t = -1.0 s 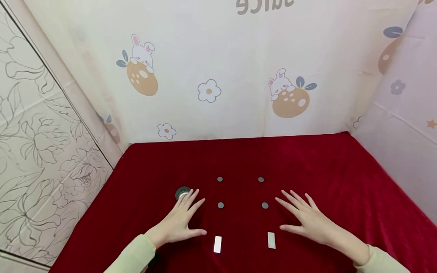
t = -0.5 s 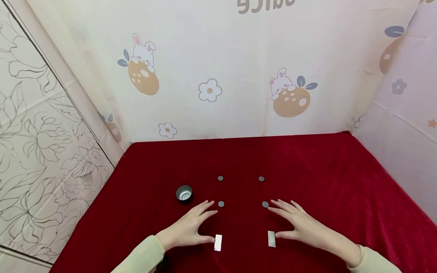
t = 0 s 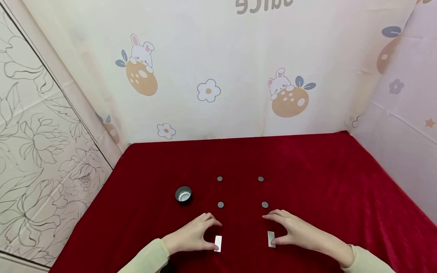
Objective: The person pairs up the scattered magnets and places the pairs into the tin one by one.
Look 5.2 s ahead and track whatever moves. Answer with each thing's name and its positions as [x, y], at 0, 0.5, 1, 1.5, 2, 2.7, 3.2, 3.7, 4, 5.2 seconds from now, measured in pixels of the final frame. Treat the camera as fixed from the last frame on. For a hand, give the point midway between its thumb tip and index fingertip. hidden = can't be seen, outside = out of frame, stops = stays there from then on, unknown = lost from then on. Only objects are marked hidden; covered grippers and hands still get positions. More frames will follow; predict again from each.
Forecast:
silver rectangular magnet: [218, 243] [218, 244] [218, 244] [225, 242] [231, 239] [235, 238] [240, 238] [239, 239] [235, 239] [215, 214]
silver rectangular magnet: [271, 239] [271, 239] [271, 239] [264, 238] [258, 237] [249, 237] [247, 238] [246, 238] [242, 237] [222, 213]
left hand: [226, 240] [228, 247] [227, 248] [233, 245] [239, 243] [244, 241] [245, 240] [238, 231] [229, 223] [195, 199]
right hand: [274, 232] [276, 242] [280, 243] [272, 241] [266, 240] [256, 241] [252, 240] [250, 238] [246, 235] [228, 210]

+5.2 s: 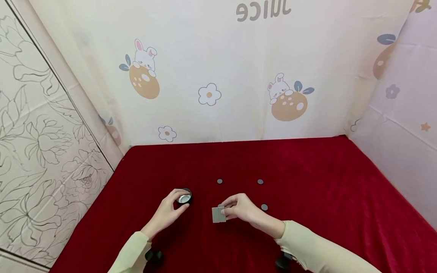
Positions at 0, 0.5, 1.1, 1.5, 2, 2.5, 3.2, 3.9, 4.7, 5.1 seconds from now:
silver rectangular magnet: [215, 215] [204, 204] [196, 196] [191, 194] [186, 195] [183, 196] [183, 198] hidden hidden hidden
silver rectangular magnet: [222, 215] [209, 204] [201, 196] [197, 193] [191, 194] [187, 195] [187, 197] [188, 196] hidden hidden
left hand: [195, 201] [191, 197] [190, 196] [190, 197] [190, 197] [190, 197] [190, 197] [191, 197] [209, 197] [220, 202]
right hand: [227, 211] [216, 201] [208, 193] [203, 190] [197, 191] [193, 193] [192, 194] [197, 195] [223, 202] [240, 203]

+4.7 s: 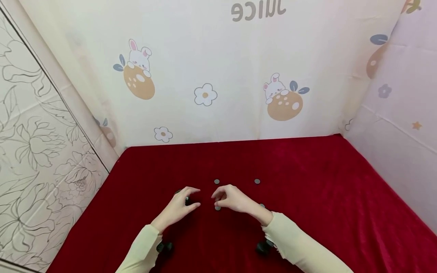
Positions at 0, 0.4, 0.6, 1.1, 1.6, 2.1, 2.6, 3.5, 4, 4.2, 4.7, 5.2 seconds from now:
dark round magnet: [218, 208] [218, 208] [218, 208] [218, 208] [218, 208] [217, 206] [220, 207] [233, 209] stops
dark round magnet: [262, 206] [262, 206] [262, 206] [262, 206] [262, 206] [261, 205] [257, 205] [243, 208] stops
left hand: [206, 198] [217, 203] [221, 204] [225, 206] [226, 206] [227, 208] [229, 209] [241, 212] [244, 212] [244, 212] [244, 211] [234, 209]
right hand: [220, 203] [238, 203] [247, 202] [261, 203] [265, 204] [266, 207] [264, 207] [251, 209] [248, 210] [248, 210] stops

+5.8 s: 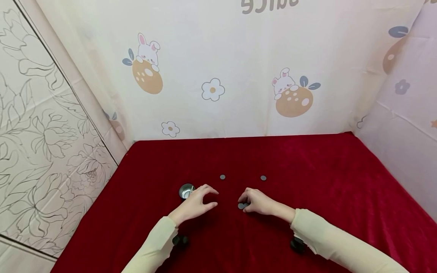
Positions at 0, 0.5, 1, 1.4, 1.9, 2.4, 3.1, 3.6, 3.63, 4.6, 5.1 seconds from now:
dark round magnet: [241, 206] [241, 206] [239, 206] [231, 201] [218, 195] [207, 190] [194, 189] [189, 188] [189, 188] hidden hidden
dark round magnet: [245, 205] [245, 204] [242, 204] [235, 200] [222, 194] [210, 189] [197, 187] [192, 187] [192, 187] hidden hidden
left hand: [224, 200] [213, 196] [203, 194] [197, 193] [193, 193] [191, 192] [190, 193] [191, 192] [191, 192] [193, 188] [211, 180]
right hand: [247, 208] [248, 208] [247, 208] [238, 204] [225, 198] [214, 193] [201, 191] [195, 190] [195, 190] [206, 190] [234, 182]

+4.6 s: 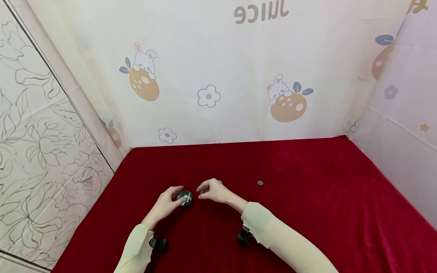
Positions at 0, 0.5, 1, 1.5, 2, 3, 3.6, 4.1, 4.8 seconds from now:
dark round magnet: [221, 182] [221, 182] [221, 182] [221, 182] [221, 182] [219, 183] [221, 184] [226, 185] [233, 187]
dark round magnet: [260, 183] [260, 183] [260, 183] [260, 183] [260, 183] [259, 183] [259, 183] [256, 184] [248, 187]
left hand: [190, 194] [207, 185] [218, 184] [224, 182] [226, 183] [227, 185] [229, 185] [234, 187] [242, 189]
right hand: [203, 195] [231, 187] [248, 184] [261, 181] [266, 182] [266, 185] [266, 185] [264, 186] [255, 188]

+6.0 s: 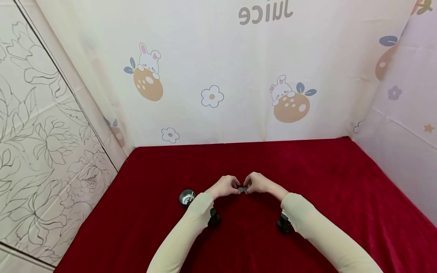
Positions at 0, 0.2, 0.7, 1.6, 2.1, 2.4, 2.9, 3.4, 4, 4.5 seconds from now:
dark round magnet: [241, 190] [241, 190] [240, 189] [236, 189] [222, 186] [211, 188] [201, 191] [193, 193] [186, 194] hidden
dark round magnet: [245, 189] [244, 188] [243, 188] [240, 187] [225, 185] [214, 187] [204, 190] [196, 192] [189, 194] hidden
left hand: [247, 190] [244, 189] [234, 189] [207, 192] [195, 196] [192, 196] stops
right hand: [252, 190] [250, 190] [245, 191] [243, 190] [227, 189] [217, 191] [206, 193] [198, 196] [192, 197] [195, 196]

